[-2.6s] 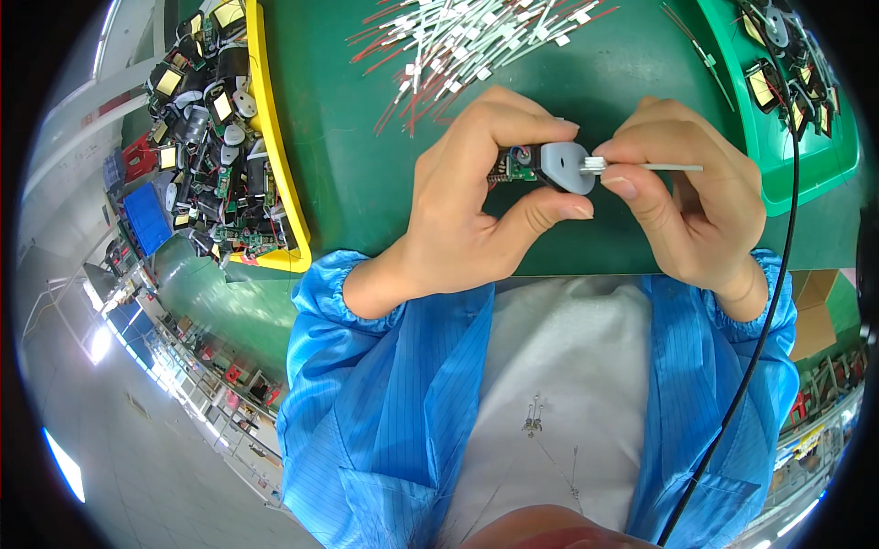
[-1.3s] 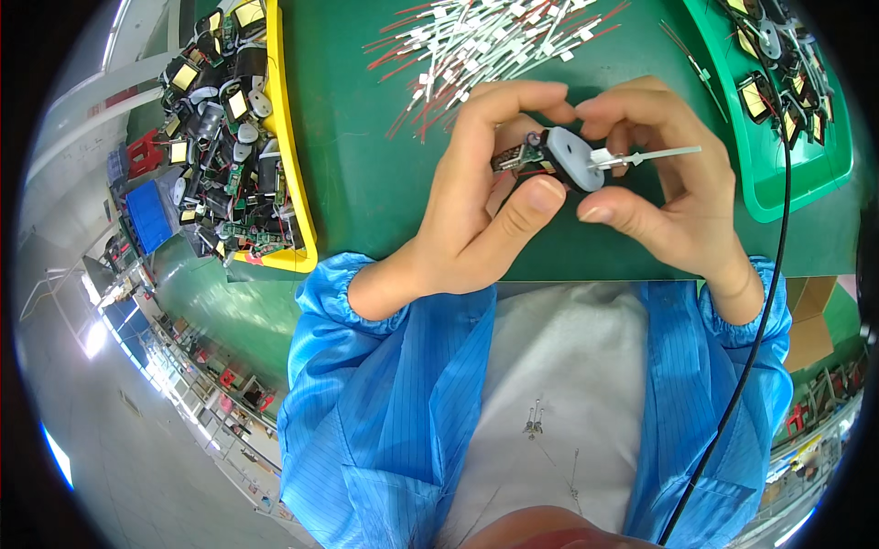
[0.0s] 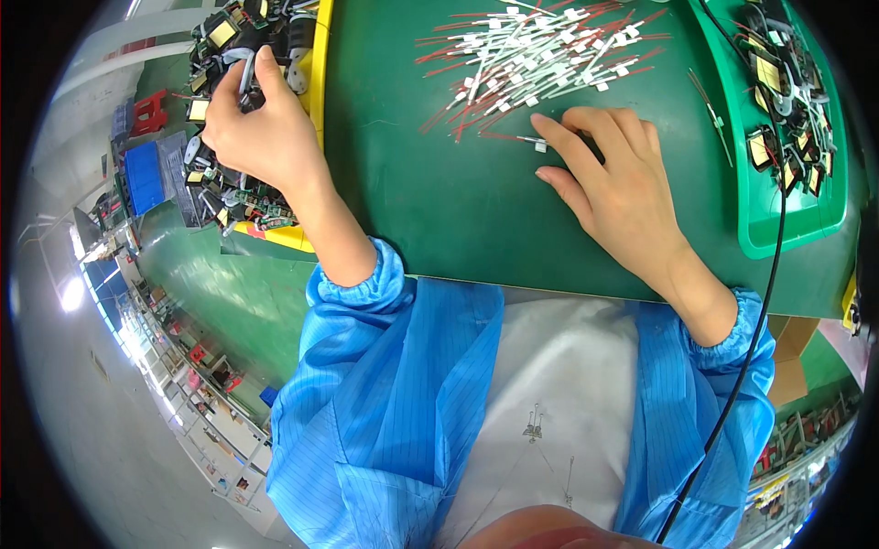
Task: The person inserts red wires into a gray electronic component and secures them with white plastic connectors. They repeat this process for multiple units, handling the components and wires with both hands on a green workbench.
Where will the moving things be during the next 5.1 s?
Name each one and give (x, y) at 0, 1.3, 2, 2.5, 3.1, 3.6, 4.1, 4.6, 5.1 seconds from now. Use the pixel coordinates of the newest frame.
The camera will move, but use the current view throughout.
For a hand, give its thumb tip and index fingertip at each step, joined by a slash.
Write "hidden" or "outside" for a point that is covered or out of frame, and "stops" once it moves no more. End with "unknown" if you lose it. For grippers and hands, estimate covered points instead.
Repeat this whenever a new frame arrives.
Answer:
gray-capped electronic component: (250, 80) (543, 139) (542, 189) (565, 216) (547, 199) (547, 142) (561, 161) (567, 183) (570, 188)
white stem with red wires: (538, 143) (677, 162) (661, 240) (623, 226) (607, 197) (656, 170) (693, 175) (681, 213) (676, 216)
left hand: (270, 52)/(244, 69) (572, 173)/(574, 94) (581, 198)/(582, 196) (611, 255)/(622, 219) (591, 213)/(595, 186) (570, 174)/(572, 107) (581, 212)/(580, 137) (580, 226)/(581, 147) (583, 229)/(587, 155)
right hand: (559, 172)/(556, 139) (608, 248)/(626, 144) (699, 218)/(610, 230) (648, 227)/(564, 183) (618, 207)/(612, 178) (690, 151)/(651, 133) (724, 196)/(700, 143) (695, 252)/(708, 205) (688, 242)/(701, 211)

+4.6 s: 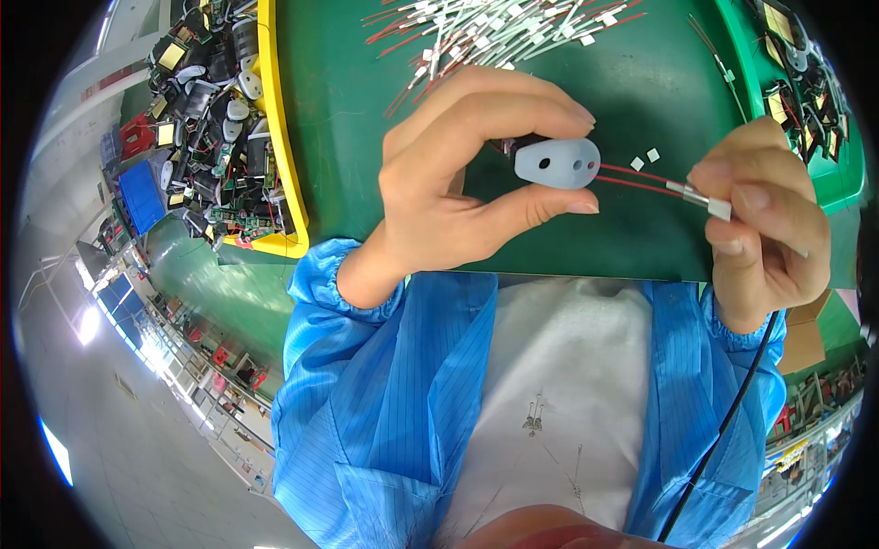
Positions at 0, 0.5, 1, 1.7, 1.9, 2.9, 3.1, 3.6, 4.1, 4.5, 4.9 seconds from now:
gray-capped electronic component: (552, 161) (556, 166) (556, 158) (558, 160) (555, 162) (561, 163) (556, 159) (563, 172) (563, 157) stops
white stem with red wires: (698, 198) (691, 200) (669, 210) (663, 209) (667, 208) (648, 208) (643, 213) (613, 196) (622, 181) (621, 172) (630, 180)
left hand: (574, 209)/(563, 116) (577, 213)/(573, 124) (575, 207)/(570, 114) (580, 202)/(575, 120) (582, 203)/(577, 121) (578, 222)/(578, 121) (579, 228)/(578, 117) (586, 227)/(595, 133) (590, 216)/(587, 123) (587, 229)/(588, 125) (588, 223)/(585, 118)
right hand: (715, 246)/(733, 188) (705, 230)/(723, 197) (676, 230)/(704, 226) (678, 234)/(701, 221) (683, 231)/(707, 210) (667, 236)/(681, 225) (663, 238)/(676, 230) (640, 227)/(650, 203) (639, 194)/(637, 151) (641, 189)/(632, 147) (668, 217)/(663, 109)

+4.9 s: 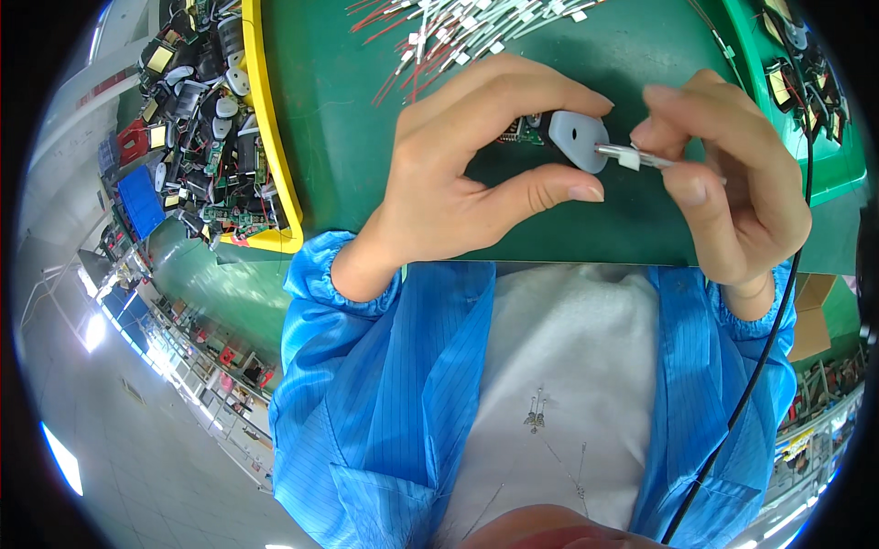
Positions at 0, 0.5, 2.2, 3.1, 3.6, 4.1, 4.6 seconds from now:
gray-capped electronic component: (564, 137) (557, 132) (566, 159) (556, 148) (561, 144) (563, 145) (571, 148)
white stem with red wires: (630, 156) (613, 148) (620, 171) (611, 155) (615, 145) (614, 136) (609, 134)
left hand: (588, 206)/(580, 94) (584, 199)/(573, 89) (583, 217)/(585, 118) (582, 202)/(570, 103) (588, 201)/(573, 98) (581, 175)/(563, 101) (590, 167)/(582, 116)
right hand: (673, 196)/(662, 80) (714, 185)/(656, 116) (626, 188)/(626, 150) (604, 167)/(610, 133) (611, 168)/(616, 125) (628, 149)/(631, 113) (616, 146)/(617, 120)

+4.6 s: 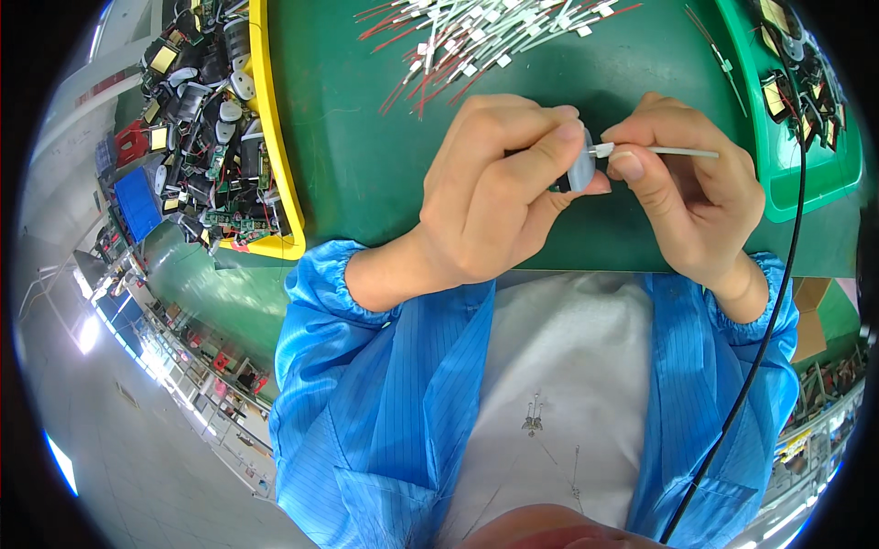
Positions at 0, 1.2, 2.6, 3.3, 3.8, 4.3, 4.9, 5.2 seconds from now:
gray-capped electronic component: (577, 161) (563, 146) hidden hidden hidden hidden hidden hidden
gray-capped electronic component: hidden hidden hidden hidden (144, 90) (507, 64) (558, 122) (553, 130)
white stem with red wires: hidden hidden hidden hidden hidden (700, 50) (726, 102) (710, 119)
white stem with red wires: hidden hidden hidden (580, 36) (584, 72) (631, 70) stops
left hand: (593, 179)/(590, 131) (601, 191)/(568, 113) (241, 78)/(220, 74) (250, 100)/(238, 70) (162, 105)/(141, 126) (451, 32)/(534, 9) (577, 177)/(562, 80) (573, 189)/(566, 89)

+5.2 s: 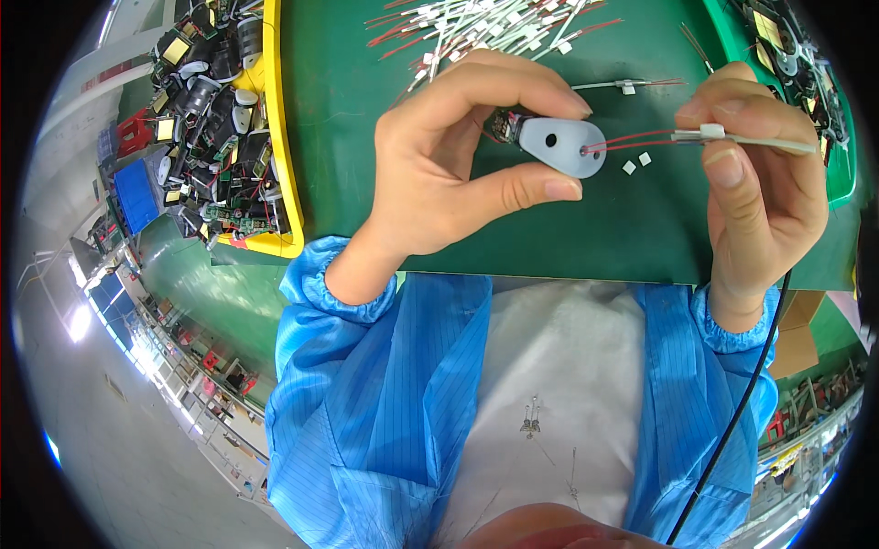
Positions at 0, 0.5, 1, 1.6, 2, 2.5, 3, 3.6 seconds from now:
gray-capped electronic component: (554, 143) (559, 146) (559, 149) (555, 146) (554, 145) (556, 147) (558, 146) (565, 157)
white stem with red wires: (702, 135) (694, 199) (679, 209) (668, 222) (660, 224) (669, 215) (666, 213) (624, 178)
right hand: (718, 168)/(724, 108) (692, 223)/(730, 188) (681, 232)/(712, 210) (666, 248)/(695, 240) (664, 247)/(690, 241) (681, 236)/(701, 220) (681, 231)/(697, 215) (635, 194)/(640, 152)

